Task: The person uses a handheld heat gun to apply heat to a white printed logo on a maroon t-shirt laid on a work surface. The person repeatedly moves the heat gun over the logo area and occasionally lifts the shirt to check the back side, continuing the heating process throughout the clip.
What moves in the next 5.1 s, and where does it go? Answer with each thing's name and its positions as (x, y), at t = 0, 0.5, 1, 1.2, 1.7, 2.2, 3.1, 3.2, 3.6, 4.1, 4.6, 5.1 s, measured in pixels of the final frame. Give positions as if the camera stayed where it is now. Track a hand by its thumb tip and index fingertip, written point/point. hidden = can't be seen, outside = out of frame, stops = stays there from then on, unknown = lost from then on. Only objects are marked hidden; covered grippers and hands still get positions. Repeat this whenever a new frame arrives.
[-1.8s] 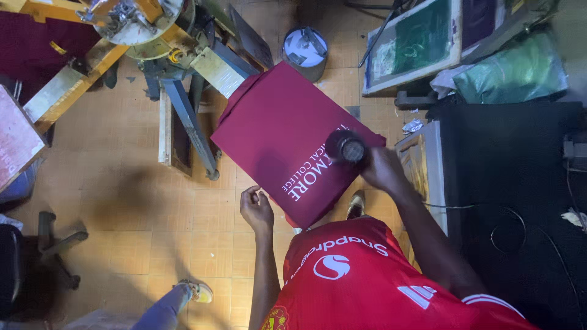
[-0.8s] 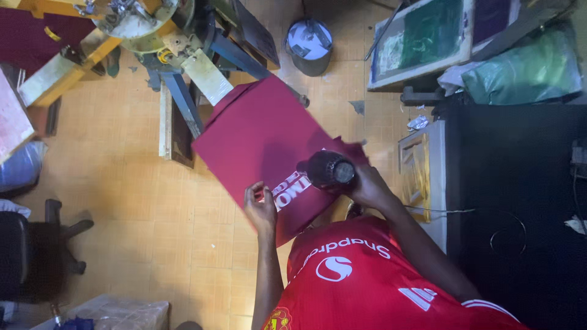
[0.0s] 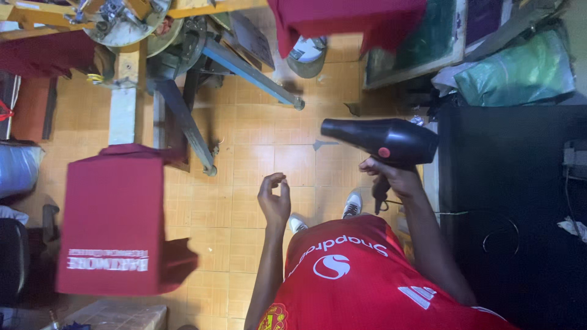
black handheld heat gun (hair dryer): (390, 142) (394, 121) (340, 136) (363, 110) (313, 166) (341, 147) (296, 207) (294, 200) (325, 152) (331, 148) (306, 168) (328, 170)
maroon printed t-shirt: (117, 223) (59, 205) (4, 185) stops
maroon printed t-shirt: (349, 16) (344, 69) (298, 127) (285, 132) (276, 157) stops
left hand: (282, 182)/(282, 177) (316, 177)/(312, 165) (297, 190)/(280, 170) (283, 194)/(265, 176) (265, 191)/(258, 182) (262, 201)/(255, 191) (252, 194)/(248, 185) (251, 195)/(248, 187) (255, 197)/(251, 190) stops
right hand: (364, 161)/(366, 161) (376, 146)/(386, 142) (337, 158)/(347, 141) (359, 138)/(372, 122) (325, 191)/(328, 174) (350, 174)/(355, 165) (304, 224)/(315, 212) (303, 220)/(315, 210) (332, 177)/(336, 169) (333, 166)/(343, 159) (311, 194)/(321, 180) (337, 190)/(340, 183)

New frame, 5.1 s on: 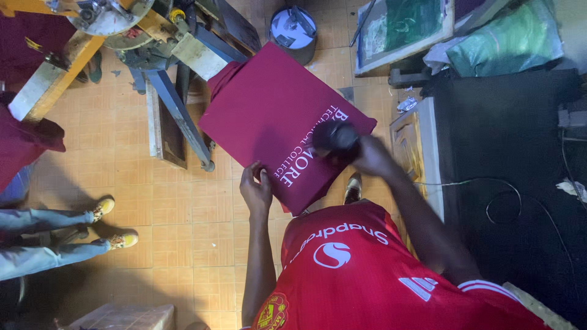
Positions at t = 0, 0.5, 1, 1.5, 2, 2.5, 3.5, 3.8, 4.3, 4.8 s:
black handheld heat gun (hair dryer): (336, 138) (316, 169) (296, 184) (351, 106) (310, 167) (329, 126) (316, 164) (358, 129) (324, 165) (345, 130)
left hand: (262, 172)/(260, 163) (257, 174)/(256, 167) (253, 173)/(251, 165) (254, 178)/(253, 171) (256, 170)/(255, 163) (255, 181)/(254, 173) (256, 179)/(255, 174) (260, 179)/(257, 174) (263, 183)/(266, 178) (263, 181)/(262, 190)
right hand: (346, 157)/(348, 151) (326, 189)/(325, 173) (305, 195)/(312, 184) (356, 125)/(365, 121) (327, 179)/(327, 168) (343, 151)/(342, 134) (327, 180)/(331, 172) (361, 145)/(368, 141) (339, 174)/(343, 169) (357, 149)/(361, 148)

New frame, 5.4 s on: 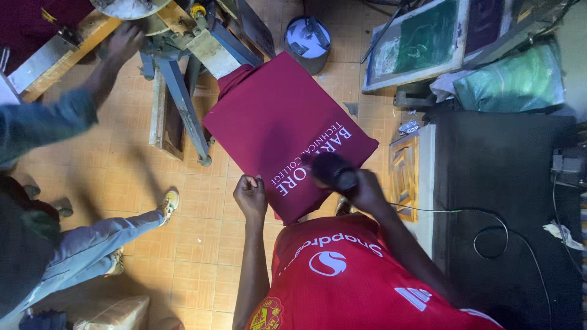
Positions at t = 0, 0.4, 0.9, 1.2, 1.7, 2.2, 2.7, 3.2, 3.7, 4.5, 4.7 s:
black handheld heat gun (hair dryer): (335, 172) (304, 195) (356, 154) (336, 168) (352, 151) (385, 129) (365, 125) (328, 146) (382, 89) (334, 135) (315, 152)
maroon printed t-shirt: (288, 135) (288, 135) (281, 140) (257, 159) (170, 187) (96, 178) (26, 143) stops
maroon printed t-shirt: hidden hidden hidden hidden hidden (374, 16) (335, 89) (318, 108) (307, 115) (301, 124) (301, 124)
left hand: (258, 179)/(255, 188) (254, 181)/(251, 185) (269, 178)/(266, 175) (275, 176)/(272, 173) (274, 173)/(273, 170) (298, 165)/(299, 162) (292, 167)/(291, 163) (277, 178)/(275, 170) (282, 173)/(280, 166) (274, 171)/(272, 163) (271, 173)/(269, 166)
right hand: (338, 182)/(343, 180) (320, 207)/(316, 198) (352, 173)/(359, 170) (347, 181)/(351, 179) (340, 162)/(341, 161) (401, 126)/(387, 122) (358, 146)/(371, 136) (331, 171)/(339, 152) (370, 109)/(383, 103) (329, 156)/(344, 145) (308, 171)/(324, 161)

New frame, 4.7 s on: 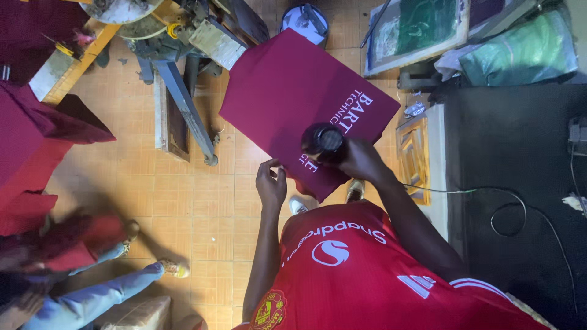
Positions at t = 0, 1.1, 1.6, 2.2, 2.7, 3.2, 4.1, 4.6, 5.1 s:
black handheld heat gun (hair dryer): (325, 144) (389, 100) (339, 151) (343, 145) (393, 107) (333, 160) (386, 94) (349, 151) (328, 140)
right hand: (320, 164)/(334, 152) (381, 123)/(396, 118) (341, 171)/(355, 159) (352, 167)/(361, 159) (383, 124)/(395, 120) (335, 179)/(346, 166) (379, 112)/(391, 109) (351, 168)/(360, 156) (330, 167)/(339, 149)

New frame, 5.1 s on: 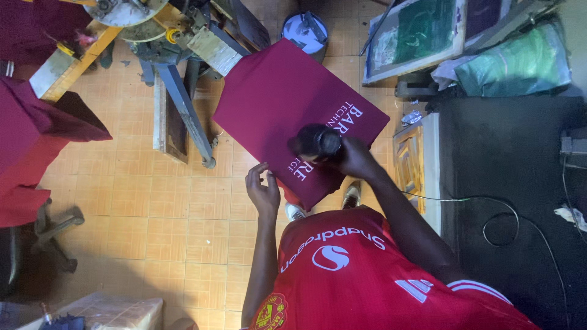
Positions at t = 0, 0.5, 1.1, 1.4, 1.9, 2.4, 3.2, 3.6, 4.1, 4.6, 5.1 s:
black handheld heat gun (hair dryer): (318, 143) (377, 119) (323, 162) (355, 118) (364, 118) (322, 156) (370, 138) (379, 133) (417, 121) (367, 126) (383, 80)
maroon printed t-shirt: (29, 147) (29, 147) (29, 147) (29, 147) (29, 147) (29, 147) (43, 91) (30, 60) hidden hidden hidden
maroon printed t-shirt: (298, 120) (298, 120) (298, 120) (298, 120) (298, 120) (300, 115) (262, 149) (186, 189) (104, 194) (45, 166) (34, 151)
maroon printed t-shirt: hidden hidden hidden hidden hidden hidden hidden hidden (361, 16) (324, 84) (305, 111)
left hand: (268, 174)/(269, 167) (266, 177)/(268, 171) (270, 168)/(272, 163) (281, 176)/(281, 170) (287, 169)/(283, 161) (282, 173)/(278, 165) (278, 168)/(275, 160) (287, 169)/(288, 165) (304, 160)/(306, 156) (311, 160)/(309, 150) (296, 169)/(293, 161)
right hand: (319, 170)/(329, 153) (370, 138)/(383, 132) (332, 180)/(338, 171) (355, 137)/(363, 129) (367, 132)/(374, 128) (331, 175)/(336, 162) (358, 161)/(372, 142) (357, 155)/(361, 156) (392, 137)/(390, 138) (358, 146)/(371, 131) (367, 107)/(377, 97)

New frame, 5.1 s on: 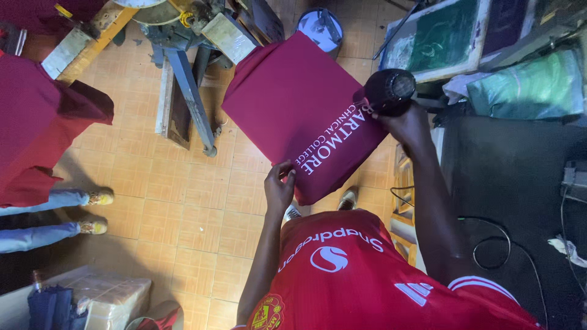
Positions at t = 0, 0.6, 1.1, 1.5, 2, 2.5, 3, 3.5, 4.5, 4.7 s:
black handheld heat gun (hair dryer): (389, 93) (349, 126) (302, 155) (300, 165) (335, 135) (366, 110) (364, 129) (318, 167) (347, 126) (365, 114)
maroon printed t-shirt: (307, 115) (291, 125) stops
left hand: (293, 172)/(290, 163) (282, 167)/(279, 158) (270, 169)/(268, 160) (285, 181)/(280, 154) (316, 160)/(316, 128) (344, 135)/(349, 102) (337, 150)/(344, 124) (289, 180)/(297, 167) (280, 174)/(279, 158) (288, 166)/(283, 148)
right hand: (370, 118)/(381, 109) (336, 143)/(356, 133) (300, 177)/(316, 168) (300, 186)/(317, 176) (335, 161)/(349, 149) (362, 136)/(380, 128) (359, 155)/(378, 147) (317, 192)/(336, 176) (338, 154)/(354, 147) (354, 141)/(372, 131)

